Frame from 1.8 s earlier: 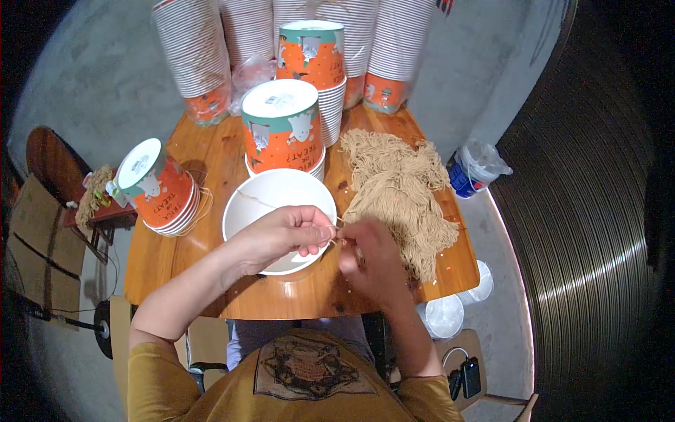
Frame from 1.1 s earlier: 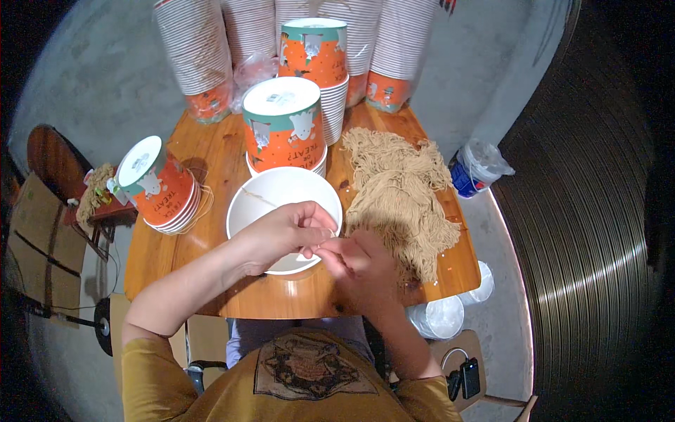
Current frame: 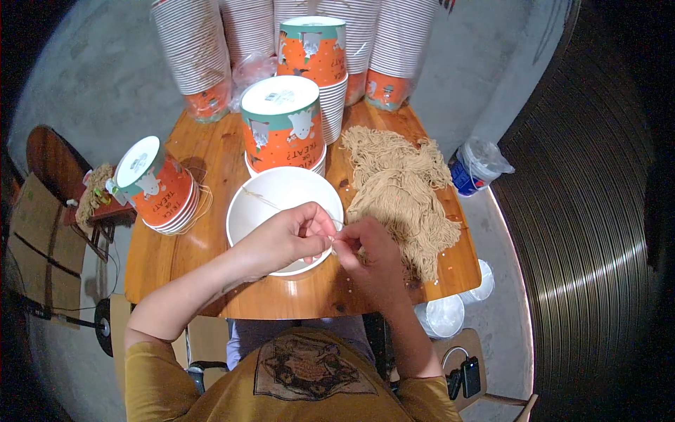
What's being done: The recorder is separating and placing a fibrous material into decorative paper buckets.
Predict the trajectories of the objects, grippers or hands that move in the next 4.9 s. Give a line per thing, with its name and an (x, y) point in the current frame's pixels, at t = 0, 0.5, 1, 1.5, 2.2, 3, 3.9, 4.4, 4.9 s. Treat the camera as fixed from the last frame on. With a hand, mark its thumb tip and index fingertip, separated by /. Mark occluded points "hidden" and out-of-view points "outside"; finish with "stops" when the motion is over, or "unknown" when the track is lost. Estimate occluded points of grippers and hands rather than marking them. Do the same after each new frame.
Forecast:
right hand: (338, 244)/(345, 238) (347, 242)/(354, 236) (348, 256)/(352, 242) (350, 257)/(348, 240) (334, 250)/(342, 247) (354, 247)/(353, 234) (342, 246)/(347, 243) (340, 248)/(345, 245) (338, 253)/(343, 250)

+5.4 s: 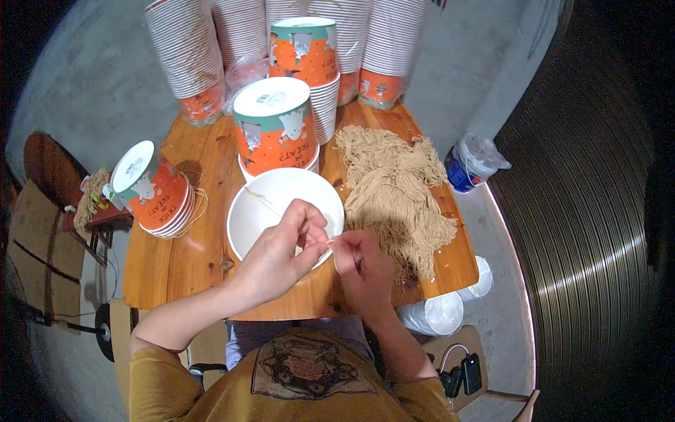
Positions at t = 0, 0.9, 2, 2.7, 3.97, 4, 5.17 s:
piece of tan twine: (328, 243) (328, 243) (333, 245) (333, 246) (331, 250) (330, 250) (303, 204)
left hand: (325, 245)/(317, 226) (325, 244)/(319, 221) (326, 253)/(331, 227) (319, 247)/(322, 242) (314, 246)/(314, 243) (313, 246)/(314, 242) (301, 251)/(295, 247)
right hand: (337, 246)/(340, 242) (335, 250)/(337, 241) (337, 249)/(340, 253) (341, 250)/(349, 238) (337, 258)/(351, 254) (336, 259)/(351, 254) (310, 229)/(312, 222)

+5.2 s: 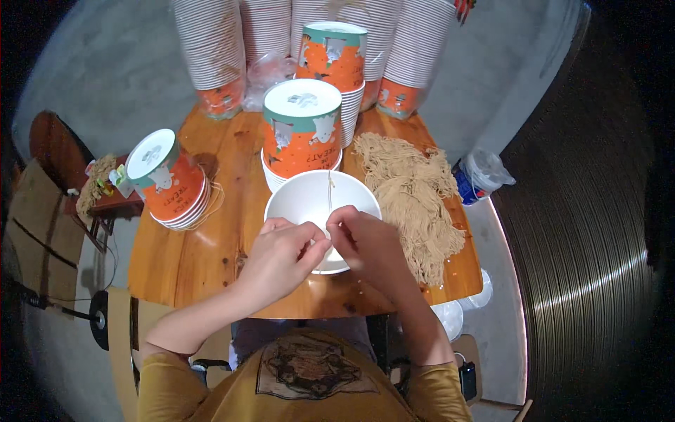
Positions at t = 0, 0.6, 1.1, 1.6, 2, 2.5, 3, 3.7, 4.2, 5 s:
orange Halloween paper bucket: (323, 219) (292, 248) (128, 195) (162, 153) (170, 160) stops
orange Halloween paper bucket: (302, 129) (302, 129) (302, 129) (302, 129) (301, 130) (276, 105) (324, 109) (290, 203) (312, 210) (312, 210)
piece of tan twine: (329, 206) (300, 237) hidden hidden hidden hidden hidden hidden hidden hidden
piece of tan twine: hidden hidden hidden hidden hidden hidden hidden hidden (353, 251) (328, 299)
left hand: (325, 251)/(318, 247) (270, 270)/(273, 258) (70, 155)/(87, 136) (120, 151)/(117, 134) (144, 160)/(130, 146) (283, 183)/(248, 158) (254, 162)/(264, 136) (290, 260)/(303, 243) (337, 266)/(340, 235) (324, 306)/(310, 303)
right hand: (335, 230)/(336, 224) (335, 236)/(330, 219) (173, 158)/(173, 166) (217, 169)/(220, 162) (306, 123)/(314, 115) (287, 98)/(293, 95) (384, 185)/(386, 170) (362, 226)/(362, 220) (358, 238)/(356, 232) (337, 303)/(336, 293)

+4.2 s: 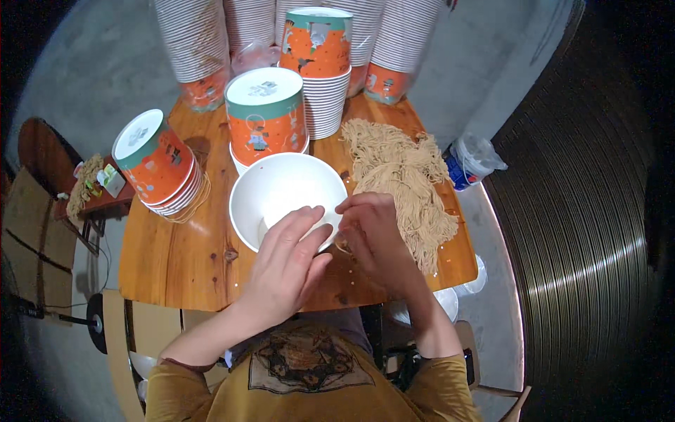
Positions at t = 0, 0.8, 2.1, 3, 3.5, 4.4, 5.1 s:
orange Halloween paper bucket: (288, 204) (288, 204) (307, 197) (307, 197) (304, 195) (281, 205) (239, 224)
piece of tan twine: (342, 243) (319, 294) (352, 247) (347, 249) (346, 249) (314, 214) (282, 219)
left hand: (326, 259)/(327, 227) (315, 301)/(300, 298) (318, 249)/(316, 235) (325, 227)/(330, 213) (330, 227)/(325, 224) (300, 209)/(294, 203) (285, 232)/(286, 217)
right hand: (347, 229)/(344, 223) (328, 297)/(326, 287) (343, 241)/(346, 239) (338, 240)/(345, 242) (336, 240)/(343, 243) (333, 225)/(334, 218) (284, 225)/(285, 223)

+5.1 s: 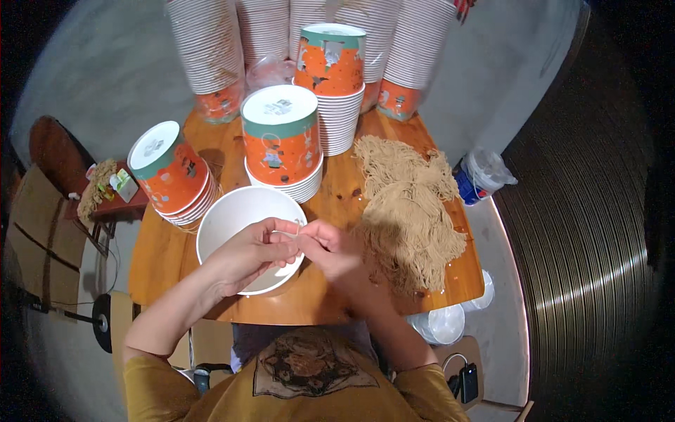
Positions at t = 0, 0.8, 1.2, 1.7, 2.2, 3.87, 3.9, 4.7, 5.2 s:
orange Halloween paper bucket: (252, 238) (257, 234) (249, 235) (252, 233) (258, 226) (275, 225) stops
piece of tan twine: (294, 235) (277, 269) (285, 263) (271, 282) (309, 240) (319, 243) (322, 245) (317, 243) (315, 246)
left hand: (297, 249)/(298, 233) (298, 258)/(307, 249) (290, 254)/(291, 248) (293, 251)/(292, 249) (304, 240)/(309, 238) (307, 248)/(313, 233) (308, 248)/(314, 233) (310, 250)/(312, 240) (310, 244)/(305, 240)
right hand: (296, 241)/(297, 239) (296, 264)/(289, 259) (294, 259)/(289, 254) (252, 320)/(239, 308) (305, 215)/(297, 211) (335, 237)/(332, 230) (333, 238)/(332, 230) (322, 245)/(328, 246) (316, 250)/(324, 246)

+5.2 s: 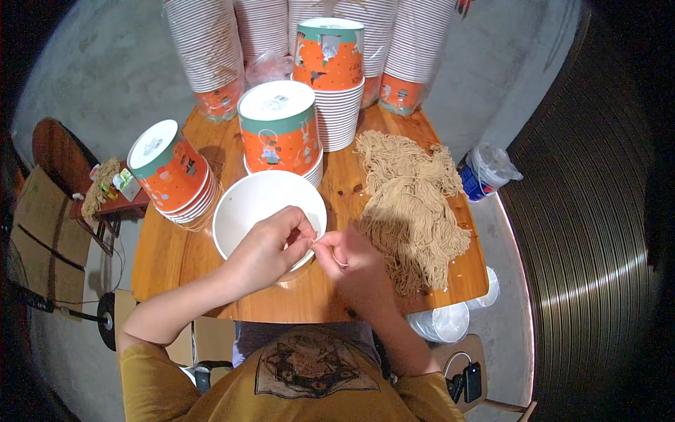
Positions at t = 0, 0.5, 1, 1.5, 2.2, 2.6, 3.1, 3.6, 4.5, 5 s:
orange Halloween paper bucket: (269, 220) (269, 220) (269, 220) (269, 220) (269, 220) (269, 220) (269, 220) (269, 220) (278, 221) (314, 222)
piece of tan twine: (314, 243) (320, 239) (331, 245) (329, 251) (319, 248) (319, 252) (322, 250) (324, 252) (322, 258) (312, 239)
left hand: (309, 241)/(304, 237) (318, 243)/(317, 222) unknown
right hand: (315, 247)/(324, 243) (326, 240)/(331, 242) (331, 244)/(335, 240) (333, 241)/(331, 244) (331, 247)/(333, 244) (333, 256)/(333, 250) (334, 257)/(335, 250) (337, 258)/(336, 249) (328, 267)/(336, 260) (323, 236)/(325, 232)

